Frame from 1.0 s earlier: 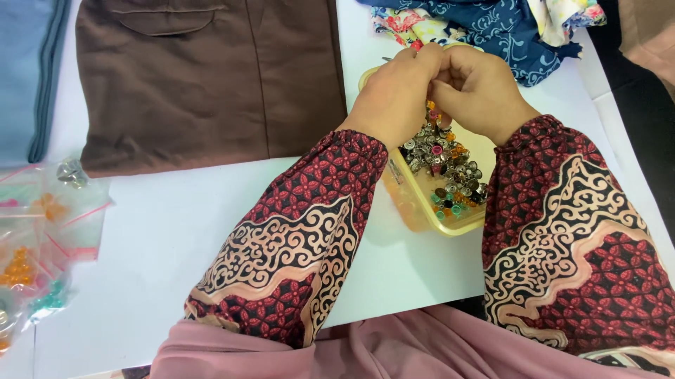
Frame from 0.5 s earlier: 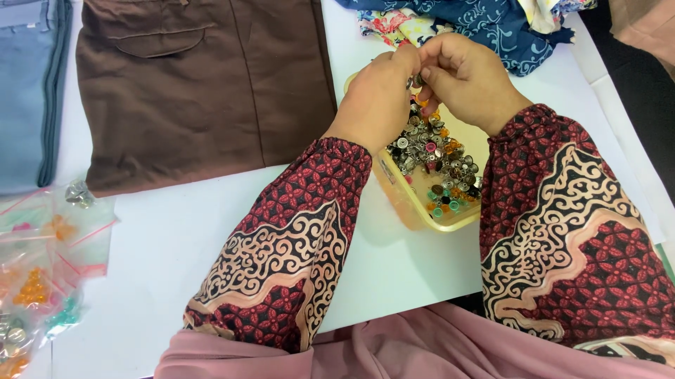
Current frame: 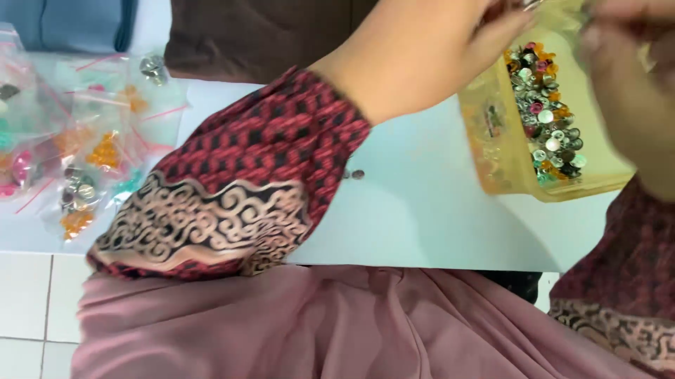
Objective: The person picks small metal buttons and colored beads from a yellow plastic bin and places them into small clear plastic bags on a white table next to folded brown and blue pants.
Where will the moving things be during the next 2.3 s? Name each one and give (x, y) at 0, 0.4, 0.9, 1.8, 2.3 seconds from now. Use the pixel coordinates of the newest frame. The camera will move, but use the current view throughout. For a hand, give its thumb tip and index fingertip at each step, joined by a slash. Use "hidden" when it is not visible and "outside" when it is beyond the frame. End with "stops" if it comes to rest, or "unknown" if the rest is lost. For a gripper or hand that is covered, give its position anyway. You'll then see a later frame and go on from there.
round silver metal button: (420, 86) (324, 138) (350, 148) hidden hidden
right hand: (588, 27)/(586, 47) (353, 149)/(344, 152) (487, 90)/(482, 87) (536, 59)/(525, 61) (548, 44)/(559, 27)

